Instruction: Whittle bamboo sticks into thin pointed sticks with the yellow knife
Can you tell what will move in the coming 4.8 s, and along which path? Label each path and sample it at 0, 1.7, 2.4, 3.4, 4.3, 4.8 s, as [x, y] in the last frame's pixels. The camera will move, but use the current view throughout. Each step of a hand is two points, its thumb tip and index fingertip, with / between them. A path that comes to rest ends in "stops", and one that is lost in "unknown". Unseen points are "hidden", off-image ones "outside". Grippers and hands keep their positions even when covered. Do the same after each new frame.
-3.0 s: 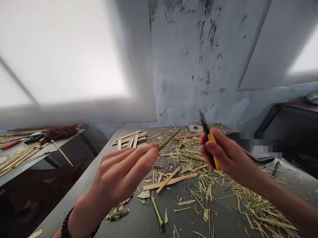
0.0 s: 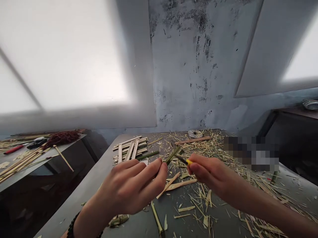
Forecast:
yellow and black utility knife: [188, 163] hidden [201, 146] [191, 162] [210, 140] [196, 146]
green bamboo stick: [167, 161] [165, 162] [168, 159] [171, 160] [195, 168] [178, 161]
left hand: [160, 174]/[166, 169] [153, 181]/[161, 175] [156, 176]/[163, 169] [158, 179]/[168, 173] [180, 185]/[193, 177] [182, 167]/[184, 179]

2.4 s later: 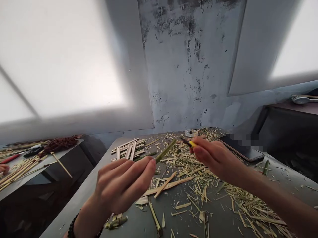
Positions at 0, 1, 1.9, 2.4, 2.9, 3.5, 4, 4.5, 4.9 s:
yellow and black utility knife: [192, 144] [184, 160] [200, 139] [189, 145] [182, 160] [206, 135] [182, 163] [186, 144] [204, 131]
green bamboo stick: [159, 158] [162, 159] [187, 166] [172, 161] [166, 152] [174, 166] [167, 156] [164, 158] [167, 164]
left hand: [148, 174]/[155, 168] [150, 177]/[159, 172] [173, 182]/[185, 174] [176, 165]/[179, 178] [166, 160]/[170, 168] [173, 168]/[174, 180] [168, 163]/[170, 176] [169, 163]/[170, 176] [170, 167]/[174, 179]
right hand: [191, 147]/[195, 157] [182, 160]/[191, 168] [190, 137]/[193, 145] [185, 148]/[188, 152] [179, 163]/[188, 161] [199, 135]/[205, 139] [179, 167]/[187, 167] [188, 146]/[197, 146] [201, 135]/[207, 136]

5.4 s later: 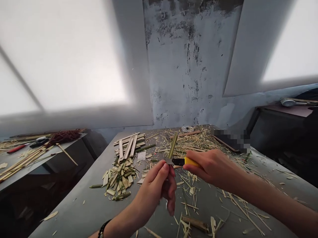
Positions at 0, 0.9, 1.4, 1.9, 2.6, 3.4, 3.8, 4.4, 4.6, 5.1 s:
yellow and black utility knife: [188, 162] [203, 193] [186, 178] [190, 157] [203, 144] [186, 174] [208, 139] [187, 172] [210, 144] [185, 175]
green bamboo stick: [170, 155] [178, 209] [169, 189] [165, 180] [172, 171] [174, 168] [173, 169] [174, 166] [174, 172] [173, 167]
left hand: [170, 165]/[174, 177] [177, 220]/outside [175, 201]/[182, 213] [166, 187]/[168, 202] [171, 176]/[172, 185] [171, 172]/[174, 183] [171, 173]/[175, 185] [172, 172]/[175, 181] [171, 173]/[175, 185] [170, 173]/[173, 184]
right hand: [185, 167]/[193, 165] [200, 202]/[205, 195] [181, 185]/[193, 176] [187, 161]/[195, 161] [199, 145]/[208, 151] [182, 176]/[189, 177] [206, 140]/[214, 149] [184, 172]/[193, 174] [204, 145]/[214, 152] [183, 178]/[190, 180]

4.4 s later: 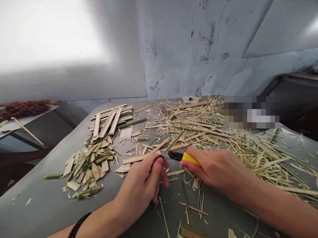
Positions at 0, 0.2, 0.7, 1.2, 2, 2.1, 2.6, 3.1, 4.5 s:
yellow and black utility knife: [186, 158] [228, 117] [185, 164] [218, 122] [187, 154] [197, 134] [199, 143] [215, 123] [188, 163]
green bamboo stick: [168, 150] [167, 160] [166, 152] [168, 163] [164, 149] [164, 153] [161, 153] [166, 163] [164, 156]
left hand: [164, 159]/[167, 172] [162, 163]/[167, 179] [160, 162]/[164, 177] [163, 168]/[168, 182] [163, 157]/[165, 171] [164, 162]/[166, 180] [162, 161]/[163, 177] [162, 174]/[164, 187] [159, 172]/[165, 185]
right hand: [184, 159]/[194, 159] [219, 119]/[230, 129] [181, 170]/[190, 170] [210, 126]/[220, 134] [183, 159]/[193, 154] [200, 135]/[210, 139] [196, 149]/[203, 152] [208, 127]/[216, 135] [187, 164]/[194, 161]

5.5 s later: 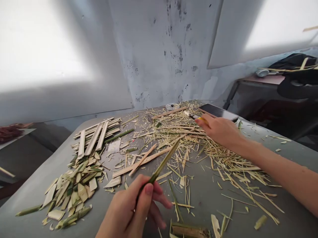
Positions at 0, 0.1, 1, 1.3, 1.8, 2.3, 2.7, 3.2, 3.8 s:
yellow and black utility knife: [199, 119] [202, 117] [177, 160] [216, 107] [177, 166] [180, 131] [209, 103] [209, 86] [209, 66]
green bamboo stick: [159, 170] [154, 165] [154, 163] [171, 188] [157, 166] [149, 161] [152, 164] [136, 149] [141, 159]
left hand: [154, 182]/[159, 195] [153, 176]/[158, 193] [148, 177]/[146, 203] [164, 198]/outside [150, 179]/[158, 209] [147, 177]/[152, 210] [147, 175]/[153, 208] [135, 162]/[135, 187] [139, 173]/[145, 200]
right hand: [195, 120]/[202, 128] [199, 117]/[206, 124] [174, 173]/[180, 161] [213, 106]/[214, 115] [180, 180]/[181, 167] [182, 131]/[191, 131] [207, 110]/[211, 119] unknown

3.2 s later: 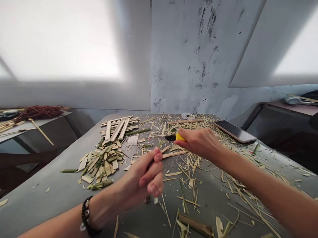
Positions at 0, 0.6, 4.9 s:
yellow and black utility knife: [229, 101] [232, 85] [228, 127]
green bamboo stick: [161, 140] [165, 148] hidden
left hand: [157, 151]/[160, 166] [162, 159]/[164, 179] unknown

